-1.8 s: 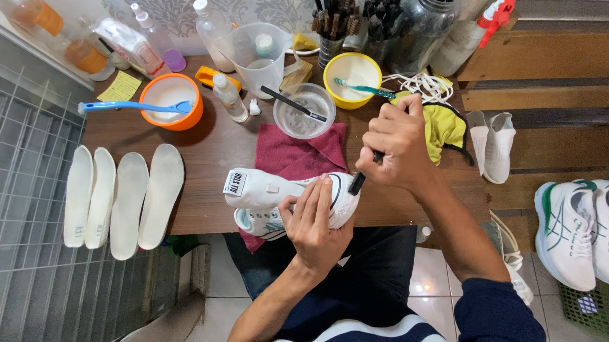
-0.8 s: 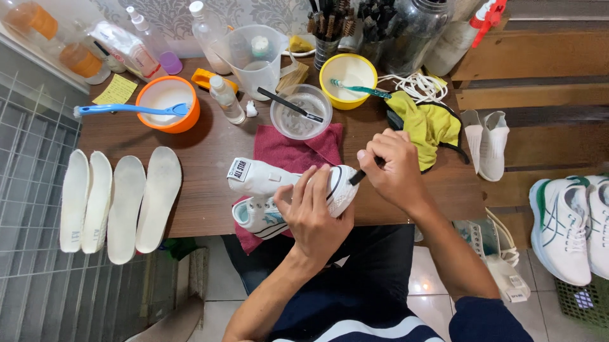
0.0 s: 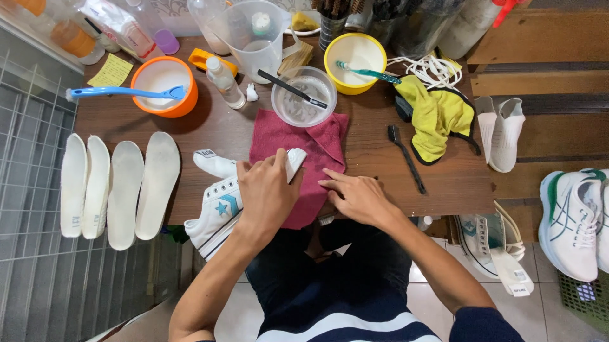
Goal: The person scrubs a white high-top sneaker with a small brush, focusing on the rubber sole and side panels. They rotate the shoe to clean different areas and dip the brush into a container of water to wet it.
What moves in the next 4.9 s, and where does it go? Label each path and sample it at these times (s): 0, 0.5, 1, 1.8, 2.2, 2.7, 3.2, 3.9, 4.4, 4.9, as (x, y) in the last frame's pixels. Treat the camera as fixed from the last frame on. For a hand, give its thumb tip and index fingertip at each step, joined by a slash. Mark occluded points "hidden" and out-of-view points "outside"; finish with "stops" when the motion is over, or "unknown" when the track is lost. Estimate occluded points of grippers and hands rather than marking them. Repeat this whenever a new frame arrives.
white canvas sneaker with blue star: (238, 201) (273, 207) (281, 207) (285, 209) (283, 204) (284, 203) (285, 203) (292, 203) stops
small black scrubbing brush: (387, 176) (391, 183) (375, 166) (371, 161) (356, 171) (365, 154) (374, 117) (325, 100) (343, 103) (383, 154)
maroon cloth: (304, 165) (360, 161) stops
left hand: (302, 173)/(285, 164) (338, 186)/(323, 173) (332, 202)/(328, 165) (333, 205)/(324, 170) (319, 204)/(323, 167) (321, 203)/(326, 167) (323, 202)/(328, 168) (332, 205)/(346, 168) (348, 198)/(338, 165) (347, 195)/(340, 165)
right hand: (331, 192)/(322, 186) (386, 167)/(386, 185) (367, 153)/(378, 168) (361, 157)/(372, 162) (347, 164)/(356, 170) (357, 147)/(367, 153) (366, 110)/(373, 122) (326, 103)/(323, 98) (340, 102)/(337, 102) (370, 147)/(383, 154)

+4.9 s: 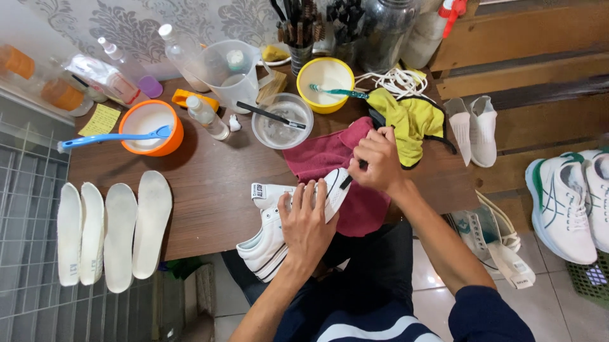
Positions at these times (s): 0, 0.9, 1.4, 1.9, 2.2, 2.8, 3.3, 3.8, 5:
small black scrubbing brush: (363, 164) (349, 176) (351, 167) (361, 152) (359, 163) (355, 170) (362, 155) stops
right hand: (350, 159)/(363, 164) (338, 171)/(350, 175) (340, 162)/(352, 166) (348, 147)/(360, 151) (345, 158)/(358, 163) (342, 165)/(354, 168) (352, 149)/(361, 154) (357, 146)/(368, 151) (359, 146)/(368, 154)

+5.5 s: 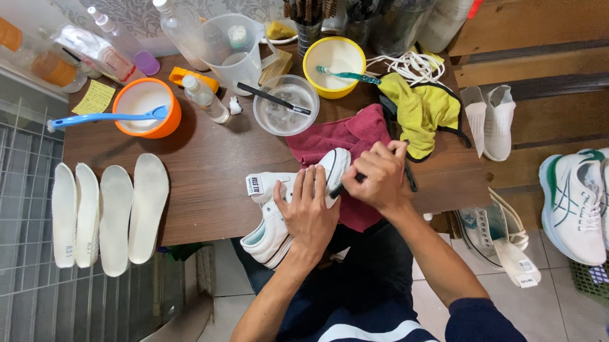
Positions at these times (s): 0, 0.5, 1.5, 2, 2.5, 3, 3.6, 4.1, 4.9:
small black scrubbing brush: (360, 177) (374, 159) (363, 167) (367, 159) (362, 164) (364, 155) (354, 163) (353, 160) (342, 172)
left hand: (335, 193)/(321, 167) (333, 194)/(320, 170) (329, 190)/(314, 167) (328, 190)/(313, 167) (326, 189)/(312, 167) (327, 187)/(311, 166) (298, 242)/(270, 209) (298, 241)/(293, 222) (301, 244)/(296, 222)
right hand: (352, 166)/(360, 176) (372, 149)/(377, 161) (359, 154)/(366, 166) (364, 146)/(370, 157) (357, 152)/(364, 164) (358, 144)/(366, 155) (351, 150)/(358, 162) (348, 147)/(357, 158) (335, 161)/(345, 168)

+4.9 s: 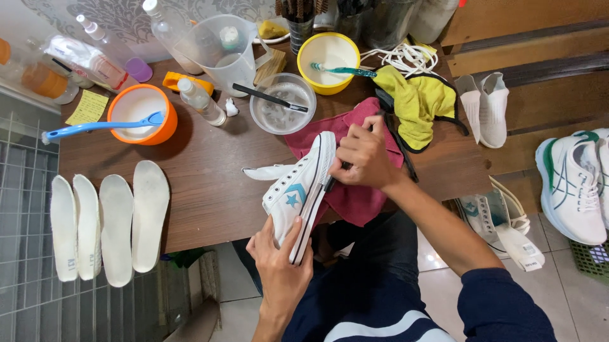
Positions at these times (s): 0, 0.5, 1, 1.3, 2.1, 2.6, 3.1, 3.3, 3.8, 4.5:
small black scrubbing brush: (344, 164) (356, 149) (349, 166) (344, 170) (359, 135) (352, 155) (357, 144) (356, 149) (344, 166) (309, 106)
left hand: (307, 240)/(302, 218) (308, 243)/(305, 218) (304, 242)/(300, 217) (305, 240)/(302, 217) (301, 239)/(299, 216) (300, 239)/(301, 217) (304, 238)/(303, 216) (306, 239)/(305, 217) (308, 238)/(308, 216) (310, 240)/(280, 222)
right hand: (338, 154)/(348, 161) (350, 138)/(359, 147) (342, 155)/(352, 162) (335, 161)/(342, 165) (350, 125)/(359, 136) (346, 145)/(354, 155) (351, 134)/(359, 146) (349, 138)/(357, 150) (334, 157)/(344, 164) (305, 107)/(304, 101)

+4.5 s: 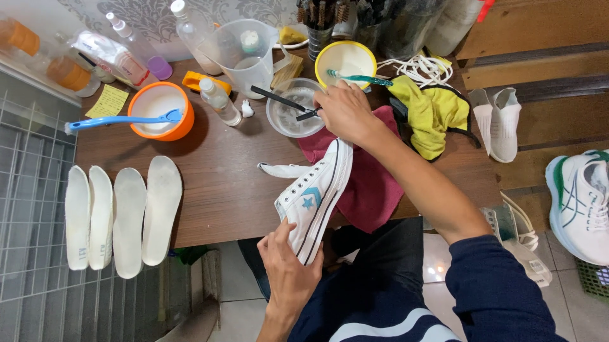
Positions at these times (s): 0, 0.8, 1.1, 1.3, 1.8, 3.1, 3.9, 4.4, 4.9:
small black scrubbing brush: (324, 111) (334, 112) (382, 128) (390, 157) (375, 156) (369, 152) (364, 167) (359, 170) (372, 144)
left hand: (319, 243)/(292, 223) (321, 242)/(290, 212) (317, 243)/(283, 211) (319, 242)/(285, 210) (321, 243)/(294, 211) (330, 243)/(292, 211) (326, 247)/(282, 214) (325, 248)/(278, 215) (321, 249)/(270, 217)
right hand: (319, 112)/(318, 106) (330, 115)/(330, 107) (380, 125)/(371, 132) (378, 143)/(392, 162) (364, 142)/(374, 155) (360, 138)/(369, 152) (355, 155)/(363, 168) (349, 156)/(358, 170) (363, 132)/(372, 152)

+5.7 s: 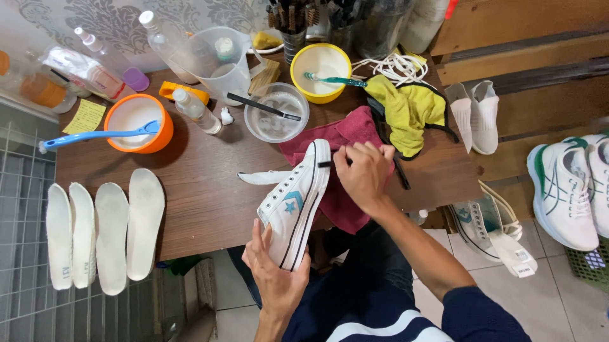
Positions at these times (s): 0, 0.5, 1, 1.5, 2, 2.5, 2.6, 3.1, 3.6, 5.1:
small black scrubbing brush: (347, 161) (335, 185) (337, 197) (330, 218) (329, 208) (336, 199) (331, 206) (335, 200) (324, 223) (340, 196)
right hand: (342, 146)/(346, 169) (331, 183)/(330, 182) (332, 196)/(326, 185) (325, 220)/(316, 210) (327, 208)/(316, 196) (331, 198)/(323, 186) (328, 210)/(317, 195) (331, 203)/(323, 189) (320, 225)/(307, 214) (334, 197)/(332, 196)

